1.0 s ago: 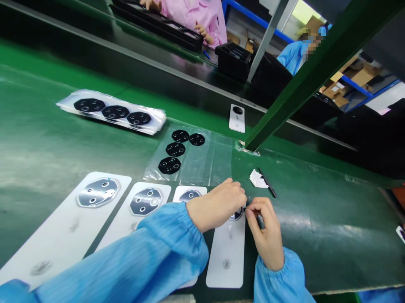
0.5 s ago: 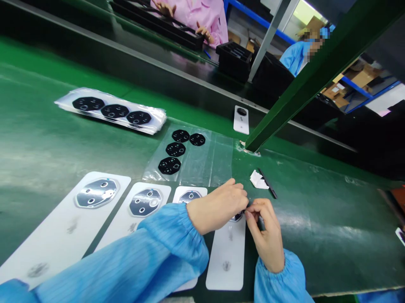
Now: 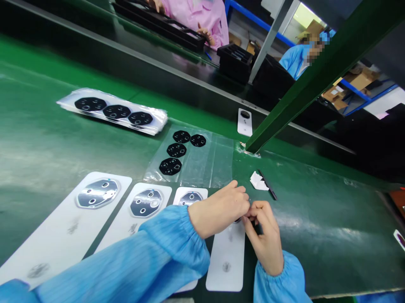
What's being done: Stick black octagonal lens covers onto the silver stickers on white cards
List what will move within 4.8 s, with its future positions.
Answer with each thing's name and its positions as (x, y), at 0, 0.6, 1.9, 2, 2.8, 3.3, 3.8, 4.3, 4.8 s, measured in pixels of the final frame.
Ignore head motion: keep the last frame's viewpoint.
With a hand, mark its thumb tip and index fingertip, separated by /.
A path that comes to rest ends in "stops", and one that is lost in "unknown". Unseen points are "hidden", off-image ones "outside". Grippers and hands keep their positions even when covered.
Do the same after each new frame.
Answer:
small black tape piece: hidden hidden (233, 215) (233, 215) (235, 213) (237, 213) (241, 209) (244, 209) (256, 213)
left hand: (239, 206)/(237, 218) (240, 207)/(237, 213) (221, 228)/(229, 220) (222, 227)/(230, 219) (219, 228)/(229, 219) (219, 225)/(224, 225) (230, 213)/(230, 220) (222, 214)/(230, 217) (220, 219)/(226, 220)
right hand: (248, 217)/(244, 221) (245, 215)/(241, 225) (241, 219)/(236, 220) (241, 219)/(236, 220) (241, 213)/(239, 221) (243, 211)/(241, 219) (247, 208)/(244, 215) (249, 209)/(247, 215) (260, 208)/(257, 221)

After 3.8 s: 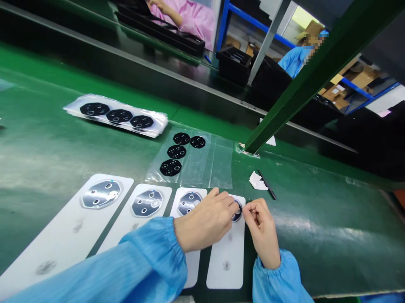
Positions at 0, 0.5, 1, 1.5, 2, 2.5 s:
small black tape piece: (240, 209) (243, 209) (255, 213) hidden hidden hidden
left hand: (229, 213)/(229, 219) (221, 214)/(229, 217) (219, 219)/(226, 220) (219, 218)/(224, 221) (222, 217)/(235, 216) (224, 211)/(230, 217)
right hand: (246, 208)/(244, 214) (248, 208)/(246, 215) (259, 208)/(255, 220) (254, 207)/(252, 214) (251, 206)/(250, 205) (251, 208)/(249, 206)

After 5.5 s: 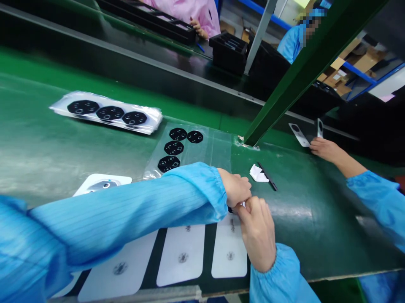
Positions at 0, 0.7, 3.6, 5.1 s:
left hand: (233, 203)/(240, 205) (237, 202)/(236, 206) (234, 264)/(244, 242) (228, 250)/(233, 233)
right hand: (244, 209)/(236, 212) (260, 203)/(257, 211) (282, 233)/(270, 247) (248, 217)/(248, 214)

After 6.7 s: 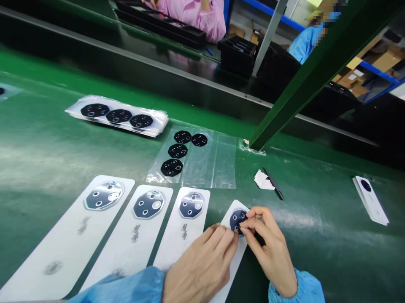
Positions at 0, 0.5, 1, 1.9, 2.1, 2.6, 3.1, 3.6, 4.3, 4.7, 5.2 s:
small black tape piece: (240, 226) (237, 226) (237, 226) (243, 214) (243, 213) (234, 216) (237, 215) (235, 216) (269, 203) (270, 195) (211, 228)
left hand: (222, 250)/(237, 233) (224, 251)/(237, 236) (224, 251)/(238, 236) (221, 236)/(233, 221) (219, 236)/(233, 223) (220, 237)/(230, 226) (218, 238)/(230, 226) (219, 237)/(229, 227) (216, 238)/(232, 227) (168, 267)/(189, 253) (169, 254)/(187, 235)
right hand: (248, 230)/(241, 231) (248, 227)/(237, 229) (250, 227)/(236, 228) (251, 213)/(246, 216) (251, 212)/(246, 216) (246, 217)/(235, 220) (250, 215)/(238, 217) (249, 215)/(237, 221) (272, 196)/(272, 213) (273, 193)/(275, 193) (214, 232)/(212, 235)

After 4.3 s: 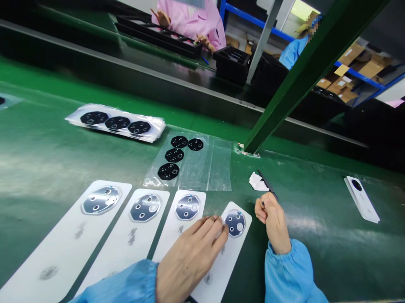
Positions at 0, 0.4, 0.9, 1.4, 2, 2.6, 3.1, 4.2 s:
small black tape piece: (263, 204) (264, 195) (206, 229) (184, 215) (194, 204) (180, 217) (185, 213) (183, 219)
left hand: (212, 239)/(227, 228) (163, 267)/(184, 254) (165, 256)/(182, 237) (158, 263)/(177, 243) (151, 267)/(178, 240) (154, 262)/(179, 238) (155, 251)/(175, 236) (166, 238)/(178, 221)
right hand: (265, 197)/(265, 212) (265, 193)/(268, 193) (209, 232)/(207, 236) (191, 218)/(189, 217) (195, 203)/(194, 210) (189, 217)/(186, 223) (190, 210)/(187, 218) (192, 219)/(185, 222)

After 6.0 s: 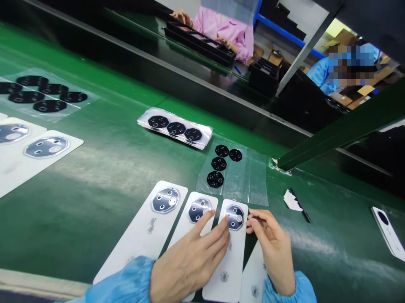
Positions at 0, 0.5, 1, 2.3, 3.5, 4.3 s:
small black tape piece: (251, 216) (240, 221) (237, 222) (234, 224) (246, 212) (229, 214)
left hand: (222, 248)/(231, 236) (224, 252)/(230, 238) (222, 234)/(232, 227) (217, 233)/(226, 230) (214, 227)/(227, 216) (213, 226)/(223, 218)
right hand: (253, 220)/(251, 214) (246, 224)/(241, 224) (247, 226)/(239, 225) (247, 225)/(236, 226) (249, 213)/(246, 214) (242, 217)/(229, 215)

